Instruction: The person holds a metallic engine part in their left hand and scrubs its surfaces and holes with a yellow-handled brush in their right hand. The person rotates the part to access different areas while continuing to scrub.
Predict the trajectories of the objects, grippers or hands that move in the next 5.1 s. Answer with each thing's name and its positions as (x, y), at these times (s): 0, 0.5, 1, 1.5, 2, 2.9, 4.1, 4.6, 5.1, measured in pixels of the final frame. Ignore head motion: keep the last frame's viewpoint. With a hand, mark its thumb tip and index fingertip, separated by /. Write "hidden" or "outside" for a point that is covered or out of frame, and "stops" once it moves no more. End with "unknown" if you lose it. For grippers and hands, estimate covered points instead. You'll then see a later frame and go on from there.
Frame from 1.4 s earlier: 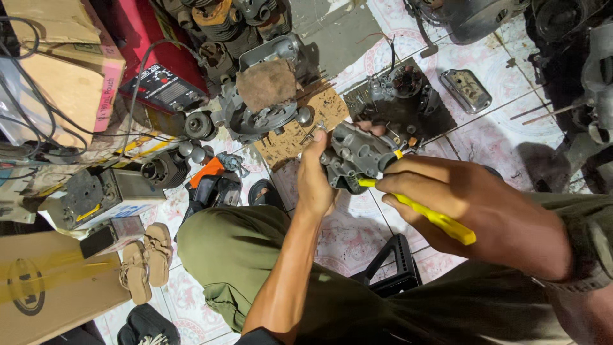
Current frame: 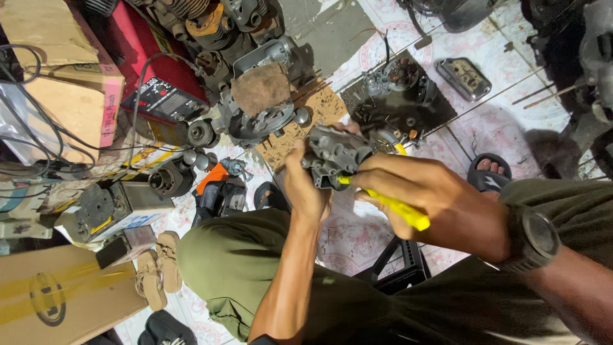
gray metal carburetor body: (335, 156) (331, 165) (320, 158) (312, 159) (310, 162) (303, 162) (315, 153) (318, 152) (321, 156)
yellow-handled brush: (381, 198) (377, 216) (361, 192) (360, 180) (358, 176) (417, 169) (389, 187) (387, 186) (432, 167)
left hand: (298, 147)/(325, 147) (294, 159)/(323, 156) (287, 159)/(317, 146) (279, 163)/(308, 142) (272, 165)/(303, 140) (265, 158)/(300, 138) (270, 151)/(310, 133) (278, 153)/(315, 138) (286, 155)/(309, 137)
right hand: (385, 201)/(349, 196) (370, 212)/(349, 209) (353, 200)/(333, 193) (336, 183)/(332, 181) (329, 185)/(329, 179) (394, 169)/(389, 162) (352, 192)/(355, 177) (350, 194)/(351, 180) (405, 164)/(408, 160)

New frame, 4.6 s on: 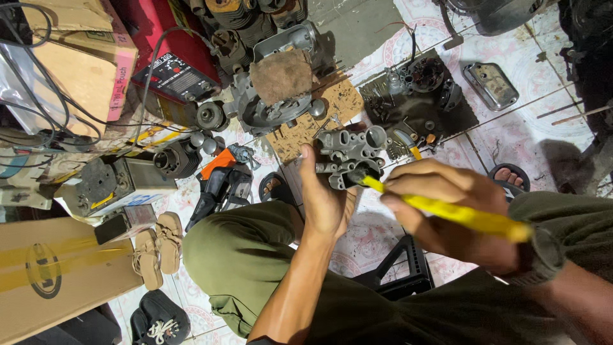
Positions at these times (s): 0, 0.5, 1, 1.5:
yellow-handled brush: (433, 205) (496, 193) (476, 202) (421, 212)
left hand: (306, 152)/(347, 139) (317, 156)/(344, 139) (312, 154)/(360, 139) (327, 155)/(347, 136)
right hand: (389, 208)/(392, 193) (464, 186)/(465, 181) (420, 196)/(422, 188) (385, 200)/(392, 189)

